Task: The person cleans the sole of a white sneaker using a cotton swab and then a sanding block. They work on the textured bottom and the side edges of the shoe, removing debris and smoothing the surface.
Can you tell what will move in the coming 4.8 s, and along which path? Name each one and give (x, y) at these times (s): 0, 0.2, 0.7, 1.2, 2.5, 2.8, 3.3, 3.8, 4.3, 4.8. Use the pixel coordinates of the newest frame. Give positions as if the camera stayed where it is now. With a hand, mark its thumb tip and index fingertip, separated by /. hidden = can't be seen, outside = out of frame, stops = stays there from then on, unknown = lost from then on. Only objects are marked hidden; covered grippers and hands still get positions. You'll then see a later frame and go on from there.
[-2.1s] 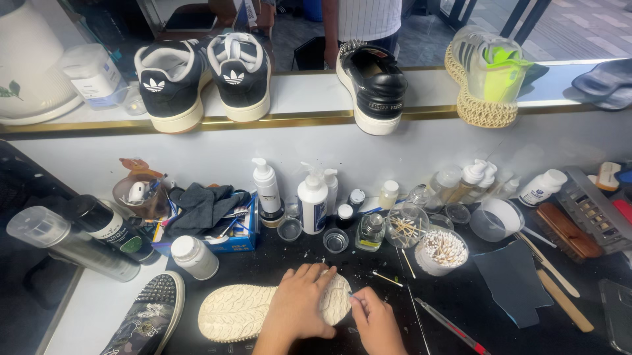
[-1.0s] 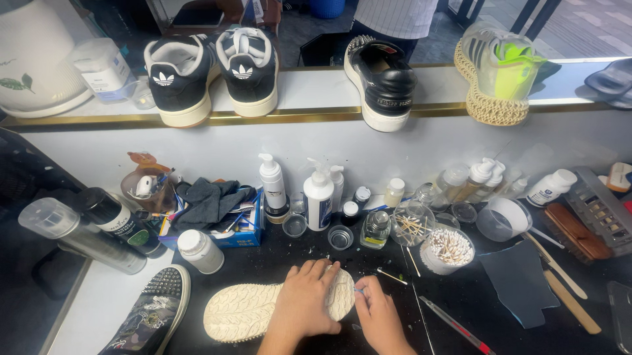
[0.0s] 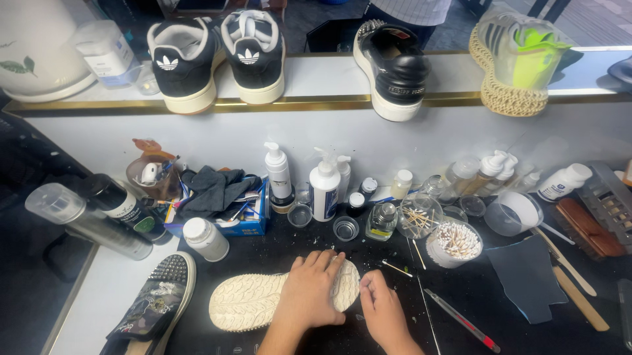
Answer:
white sneaker with cream lattice sole: (282, 297) (284, 298) (275, 282) (294, 300) (298, 296) (297, 295) (295, 292) (328, 285) (321, 286) (318, 279)
small worn sandpaper scrap: (361, 284) (362, 273) (400, 247) (379, 268) (373, 276) (373, 283) (371, 276) hidden hidden hidden
left hand: (338, 319)/(339, 255) (339, 320)/(339, 254) (331, 288)/(310, 221) (345, 316)/(348, 249) (349, 316)/(354, 255) (348, 317)/(353, 255) (347, 313)/(351, 253) (348, 317)/(357, 254) (340, 319)/(351, 253) (345, 313)/(355, 250)
right hand: (362, 286)/(363, 282) (362, 276)/(365, 271) (399, 254)/(397, 242) (380, 274)/(378, 267) (374, 276)/(377, 278) (373, 281)/(377, 285) (370, 277)/(373, 280) (378, 278)/(382, 280) stops

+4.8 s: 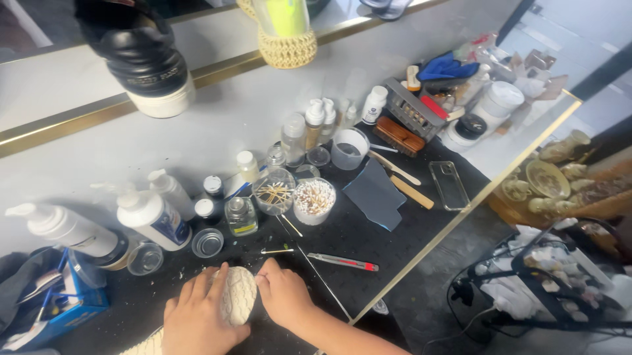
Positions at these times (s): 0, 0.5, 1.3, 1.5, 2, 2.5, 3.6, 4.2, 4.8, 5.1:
white sneaker with cream lattice sole: (193, 320) (193, 320) (161, 354) (172, 337) outside outside outside outside outside outside
small worn sandpaper scrap: hidden hidden hidden (250, 272) (249, 272) (249, 271) (245, 276) (241, 281) (235, 287) (233, 296)
left hand: (240, 333)/(224, 261) (244, 333)/(226, 258) (239, 331)/(219, 260) (238, 330)/(219, 259) (237, 336)/(215, 267) (239, 336)/(211, 271) (238, 354)/(193, 276) outside/(169, 321) outside/(168, 320) outside/(162, 312)
right hand: (257, 275)/(262, 274) (254, 271)/(259, 271) (246, 264)/(253, 264) (247, 271)/(253, 268) (249, 276)/(254, 273) (248, 276)/(253, 276) (250, 278)/(250, 271) (242, 284)/(241, 279) (237, 284)/(231, 284) (239, 294)/(236, 291)

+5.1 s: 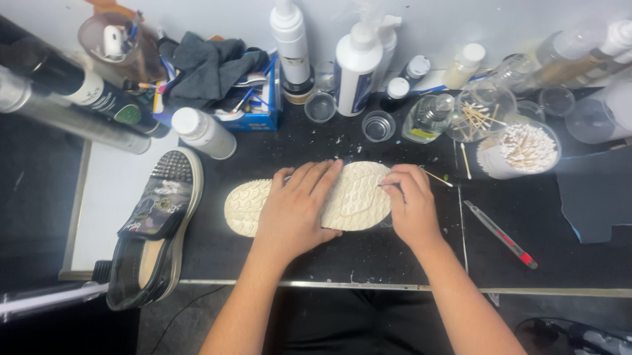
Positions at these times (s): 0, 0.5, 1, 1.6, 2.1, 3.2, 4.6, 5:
white sneaker with cream lattice sole: (308, 200) (339, 199) (335, 190) (340, 197) (327, 197) (322, 197) (315, 193) (316, 186)
small worn sandpaper scrap: (382, 184) (417, 176) (429, 187) (435, 164) (428, 168) (382, 203) (377, 199) (391, 188)
left hand: (335, 235)/(336, 159) (286, 228)/(251, 183) (279, 221)/(257, 193) (306, 237)/(286, 214) (332, 227)/(341, 167) (328, 230)/(335, 166) (331, 224)/(339, 159) (330, 223)/(338, 161)
right hand: (387, 186)/(387, 182) (420, 179)/(423, 178) (436, 183)/(433, 182) (444, 161)/(440, 157) (423, 175)/(431, 169) (390, 198)/(387, 192) (382, 198)/(383, 189) (390, 194)/(391, 187)

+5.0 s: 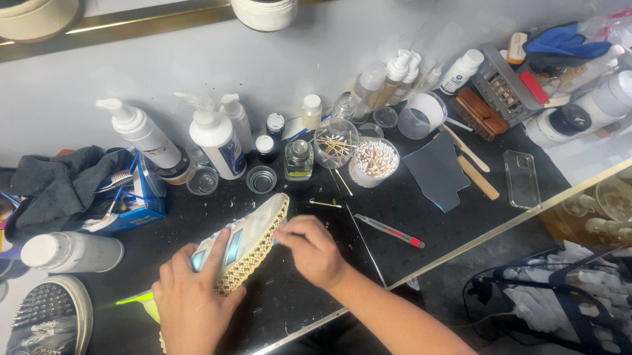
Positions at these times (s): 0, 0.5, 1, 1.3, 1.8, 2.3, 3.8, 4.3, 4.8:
white sneaker with cream lattice sole: (221, 259) (224, 262) (223, 259) (222, 251) (225, 258) (220, 260) (209, 275) stops
small worn sandpaper scrap: (276, 239) (287, 243) (345, 188) hidden hidden hidden hidden hidden hidden
large dark gray sandpaper sheet: (436, 171) (436, 171) (436, 171) (436, 171) (438, 166) (420, 167) (304, 269) (317, 259) (313, 267)
left hand: (243, 292)/(226, 231) (245, 291)/(226, 227) (244, 288)/(227, 225) (238, 289)/(223, 229) (230, 283)/(211, 237) (235, 284)/(222, 247) (289, 275)/(274, 258) (290, 249)/(285, 234) (295, 245)/(289, 236)
right hand: (278, 245)/(275, 238) (294, 243)/(291, 237) (347, 186)/(350, 180) (368, 146)/(374, 130) (441, 191)/(474, 172) (436, 185)/(457, 169) (312, 261)/(310, 236) (311, 235)/(307, 228) (305, 238)/(302, 236)

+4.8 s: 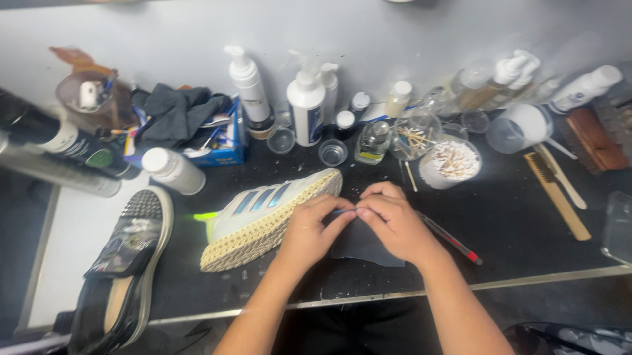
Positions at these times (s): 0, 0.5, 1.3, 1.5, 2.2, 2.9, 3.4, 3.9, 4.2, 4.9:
large dark gray sandpaper sheet: (363, 242) (375, 253) (388, 244) (387, 245) (387, 219) (415, 191) (427, 198) (469, 194) (530, 191) (530, 191)
small fresh gray sandpaper piece: hidden hidden hidden hidden (344, 205) (377, 222) (386, 231) (336, 224) (282, 196) (329, 194)
left hand: (352, 215)/(349, 206) (357, 221)/(355, 216) (360, 230)/(356, 215) (357, 228)/(358, 217) (350, 209)/(345, 203) (394, 228)/(389, 217) (405, 236)/(404, 231) (363, 221)/(355, 215) (299, 193)/(276, 172) (324, 214)/(308, 176)
right hand: (362, 213)/(360, 211) (360, 214)/(357, 219) (370, 212)/(373, 210) (372, 227)/(369, 218) (385, 211)/(393, 169) (403, 227)/(396, 222) (415, 236)/(412, 230) (446, 232)/(442, 230) (469, 206)/(451, 198) (335, 211)/(338, 180)

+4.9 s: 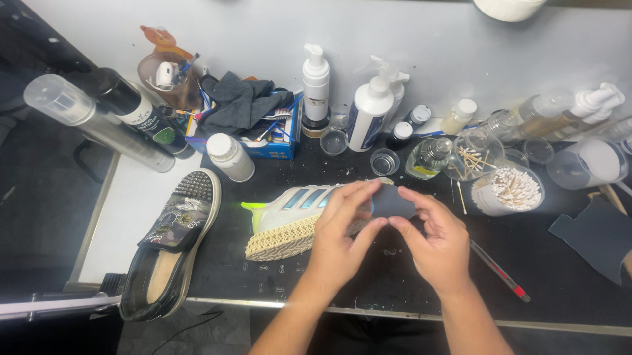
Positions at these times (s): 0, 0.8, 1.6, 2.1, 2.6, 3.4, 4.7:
white sneaker with cream lattice sole: (311, 219) (311, 219) (311, 219) (311, 219) (311, 219) (336, 208) (337, 215)
small fresh gray sandpaper piece: (391, 202) (410, 241) (429, 230) (442, 233) (450, 223) (415, 209) (435, 195)
left hand: (385, 222)/(374, 181) (404, 253)/(401, 240) (424, 227)/(415, 222) (428, 254)/(430, 241) (434, 233)/(432, 224) (354, 229)/(368, 180) (353, 239)/(372, 188)
right hand: (392, 220)/(401, 189) (414, 236)/(409, 225) (430, 223)/(424, 219) (441, 218)/(433, 218) (442, 223)/(444, 218) (420, 215)/(421, 206) (417, 209)/(415, 203)

